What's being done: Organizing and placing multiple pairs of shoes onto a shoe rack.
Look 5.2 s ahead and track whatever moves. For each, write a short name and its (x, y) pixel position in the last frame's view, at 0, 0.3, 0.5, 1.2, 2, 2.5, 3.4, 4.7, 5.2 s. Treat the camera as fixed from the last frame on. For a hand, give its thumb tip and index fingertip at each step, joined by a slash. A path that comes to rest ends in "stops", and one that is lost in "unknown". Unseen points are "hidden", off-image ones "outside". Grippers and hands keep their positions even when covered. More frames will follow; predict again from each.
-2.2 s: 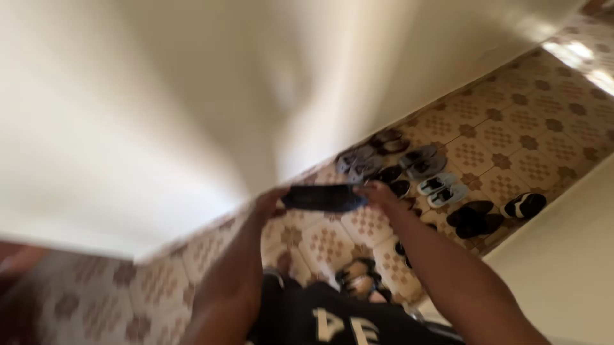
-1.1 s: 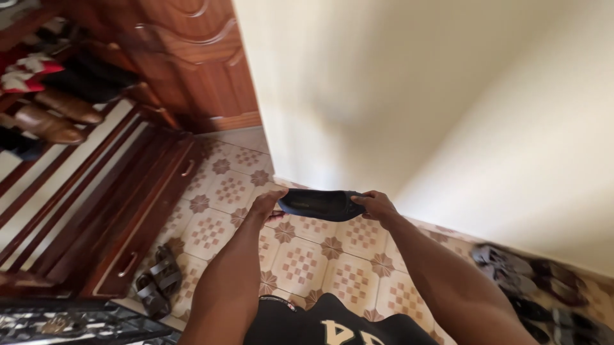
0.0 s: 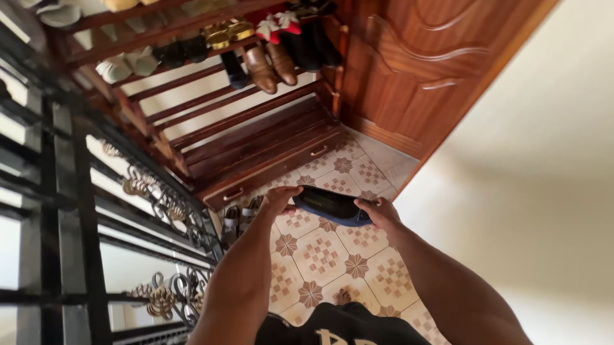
navy blue ballet flat: (331, 205) (325, 181) (320, 169) (274, 124) (211, 69) (223, 45) (216, 36) (211, 36) (208, 25)
left hand: (300, 189)/(298, 189) (289, 175)/(286, 176) (282, 169)/(279, 170) (257, 132)/(251, 130) (220, 98)/(217, 98) (217, 71)/(218, 71) (221, 73)/(210, 63) (222, 65)/(218, 68) (220, 60)/(208, 58)
right hand: (355, 201)/(365, 210) (345, 184)/(354, 191) (339, 177)/(351, 184) (303, 153)/(316, 161) (245, 103)/(254, 112) (246, 81)/(256, 91) (239, 77)/(247, 83) (226, 58)/(232, 62) (230, 58)/(245, 49)

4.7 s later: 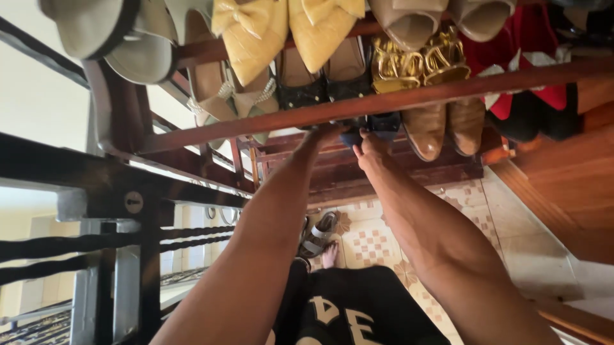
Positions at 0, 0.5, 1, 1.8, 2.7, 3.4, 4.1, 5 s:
navy blue ballet flat: (351, 130) (353, 131) (373, 140) (373, 140) (373, 140) hidden hidden hidden
left hand: (351, 128)/(344, 124) (350, 131)/(335, 114) (370, 147)/(368, 134) (432, 188)/(421, 155) (535, 321)/(541, 284) outside outside outside
right hand: (362, 126)/(368, 130) (367, 138)/(400, 129) (392, 162)/(422, 151) (459, 227)/(461, 225) outside outside outside outside

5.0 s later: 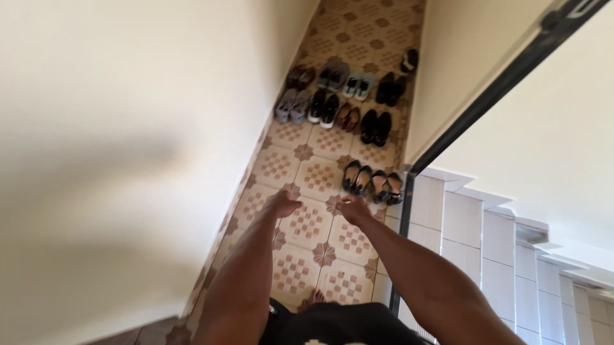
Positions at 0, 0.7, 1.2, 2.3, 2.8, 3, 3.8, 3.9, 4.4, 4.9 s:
glossy black flat with tan insole: (350, 175) (350, 175) (350, 175) (350, 175) (374, 174) (373, 176) (372, 172) (372, 171) (376, 175) (377, 173)
left hand: (303, 205)/(289, 196) (342, 172)/(332, 164) (348, 171)/(337, 172) (375, 169)/(356, 169) (377, 166)/(357, 171) (376, 174)/(363, 177) (365, 173)/(366, 163) (365, 172)/(363, 163) (361, 162)/(358, 164) (358, 151)/(353, 156)
right hand: (335, 204)/(341, 201) (374, 183)/(379, 183) (384, 178)/(387, 180) (405, 157)/(407, 155) (385, 143)/(390, 134) (384, 145)/(387, 136) (386, 140)/(393, 133) (389, 136)/(391, 132) (404, 139)/(401, 138) (415, 138)/(410, 138)

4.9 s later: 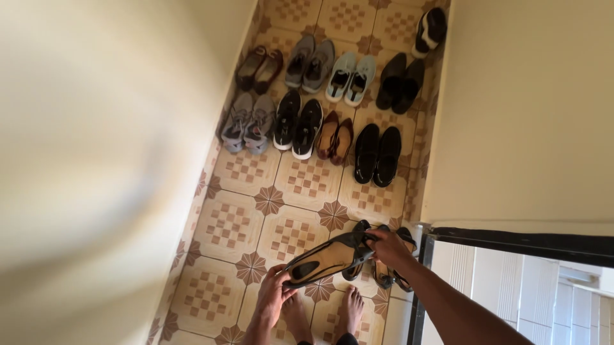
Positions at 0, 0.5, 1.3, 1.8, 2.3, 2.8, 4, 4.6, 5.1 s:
glossy black flat with tan insole: (328, 259) (332, 239) (280, 259) (236, 260) (247, 250) (238, 259) outside outside outside
left hand: (289, 271)/(288, 266) (289, 256)/(288, 250) (218, 280)/(230, 274) (166, 289)/(178, 278) (188, 285)/(193, 278) (178, 320)/(187, 310) outside outside outside
right hand: (367, 241)/(364, 234) (376, 228)/(375, 219) (330, 248)/(332, 234) (289, 248)/(287, 231) (292, 226)/(286, 214) (261, 215)/(266, 209) outside outside outside

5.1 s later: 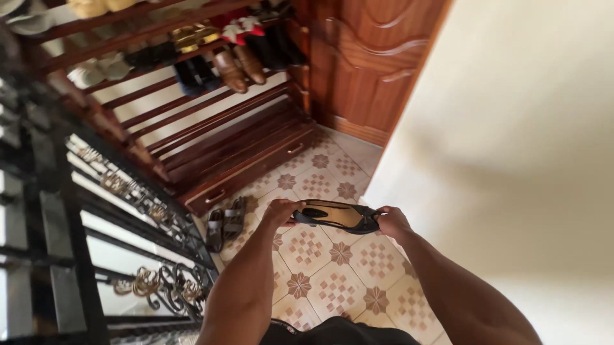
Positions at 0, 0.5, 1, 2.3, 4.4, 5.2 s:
glossy black flat with tan insole: (336, 217) (310, 193) (299, 161) (228, 98) (146, 44) (144, 45)
left hand: (304, 204)/(298, 208) (280, 190)/(274, 195) (273, 161)/(269, 165) (205, 103)/(202, 111) (154, 59)/(143, 52) (161, 71)/(156, 65)
right hand: (374, 215)/(372, 214) (347, 188)/(347, 186) (338, 170)/(338, 169) (255, 119)/(264, 122) (175, 75)/(183, 79) (161, 66)/(171, 67)

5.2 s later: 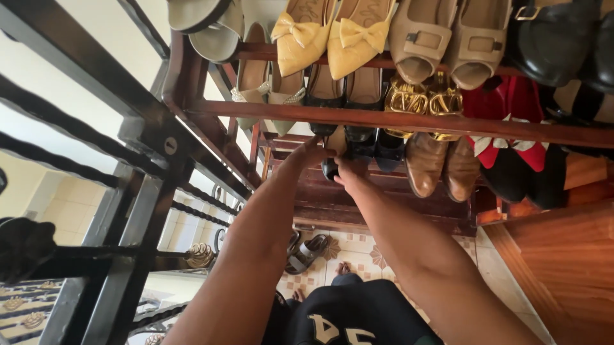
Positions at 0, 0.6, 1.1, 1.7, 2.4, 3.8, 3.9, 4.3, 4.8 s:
glossy black flat with tan insole: (334, 153) (331, 148) (334, 140) (353, 129) stops
left hand: (332, 159)/(332, 145) (335, 149)/(334, 138) (333, 146)/(331, 133) (337, 157)/(334, 142) (347, 161)/(331, 140) (443, 231)/(423, 203) (448, 236)/(429, 207) (503, 285)/(495, 252) (518, 337)/(506, 299)
right hand: (336, 160)/(347, 161) (338, 142)/(351, 144) (331, 146)/(347, 133) (370, 157)/(381, 148) (374, 174)/(385, 169) (457, 267)/(462, 264) (465, 274)/(469, 271) (494, 318)/(500, 319) outside

